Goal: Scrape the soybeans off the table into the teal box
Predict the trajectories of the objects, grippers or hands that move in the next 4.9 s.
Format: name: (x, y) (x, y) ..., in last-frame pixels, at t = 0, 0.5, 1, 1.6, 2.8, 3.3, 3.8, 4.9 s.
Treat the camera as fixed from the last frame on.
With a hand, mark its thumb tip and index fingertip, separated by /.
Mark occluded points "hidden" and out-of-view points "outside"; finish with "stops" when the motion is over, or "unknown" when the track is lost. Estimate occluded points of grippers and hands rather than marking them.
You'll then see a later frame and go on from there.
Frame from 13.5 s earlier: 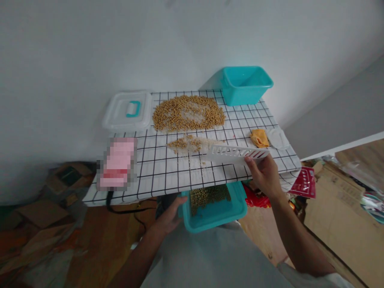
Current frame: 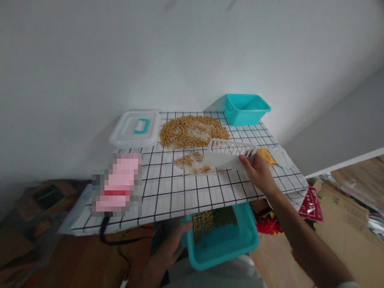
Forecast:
white slotted plastic scraper: (229, 154) (226, 159) (230, 162) (230, 163) (237, 171) (238, 175) (240, 181) (249, 176)
small bunch of soybeans: (206, 169) (205, 175) (205, 176) (205, 178) (207, 185) (208, 190) stops
right hand: (242, 156)/(242, 155) (239, 160)/(237, 156) (243, 163)/(241, 158) (243, 165)/(241, 162) (250, 173)/(248, 167) (251, 177)/(249, 171) (254, 184)/(254, 180) (261, 181)/(260, 176)

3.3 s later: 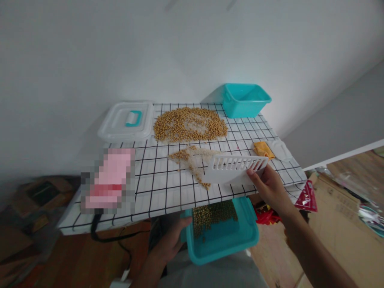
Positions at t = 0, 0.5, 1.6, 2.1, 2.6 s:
white slotted plastic scraper: (236, 169) (238, 175) (247, 170) (246, 170) (244, 176)
right hand: (249, 171)/(247, 164) (252, 178)/(252, 174) (260, 175)/(259, 170) (258, 175)/(257, 170) (257, 179)/(255, 173)

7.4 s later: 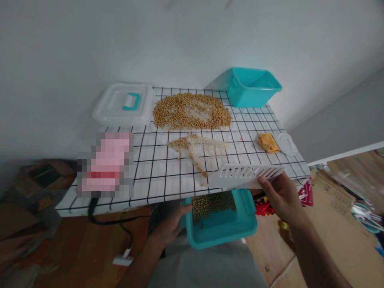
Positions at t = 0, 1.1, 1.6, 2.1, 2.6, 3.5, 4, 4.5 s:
white slotted plastic scraper: (246, 176) (243, 166) (238, 170) (245, 162) (239, 160) (239, 164) (243, 172) (241, 172)
left hand: (189, 217)/(190, 209) (191, 213)/(191, 207) (190, 211)/(189, 210) (190, 206)/(193, 206) stops
right hand: (259, 180)/(258, 171) (256, 171)/(257, 170) (252, 174)/(251, 168) (257, 170)/(257, 166) (250, 164)/(250, 160) (251, 167)/(251, 162) (254, 175)/(253, 169) (254, 176)/(253, 170)

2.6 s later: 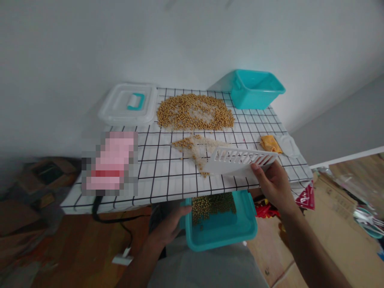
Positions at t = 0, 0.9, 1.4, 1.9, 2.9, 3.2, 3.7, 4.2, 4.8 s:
white slotted plastic scraper: (241, 161) (242, 165) (245, 173) (243, 173) (242, 178) (240, 173) (241, 178) (249, 170) (250, 180)
small bunch of soybeans: (205, 174) (204, 178) stops
left hand: (191, 206)/(192, 210) (192, 206)/(194, 210) (193, 206)/(196, 205) (193, 207)/(194, 210) (193, 206)/(194, 209) (193, 207)/(195, 206) (194, 207)/(199, 206) (193, 207)/(194, 208) (192, 207)/(195, 210)
right hand: (253, 165)/(252, 161) (254, 168)/(253, 163) (256, 177)/(256, 170) (256, 177)/(256, 171) (254, 180)/(255, 175) (254, 177)/(254, 172) (254, 181)/(253, 177) (261, 177)/(260, 172) (262, 182)/(261, 178)

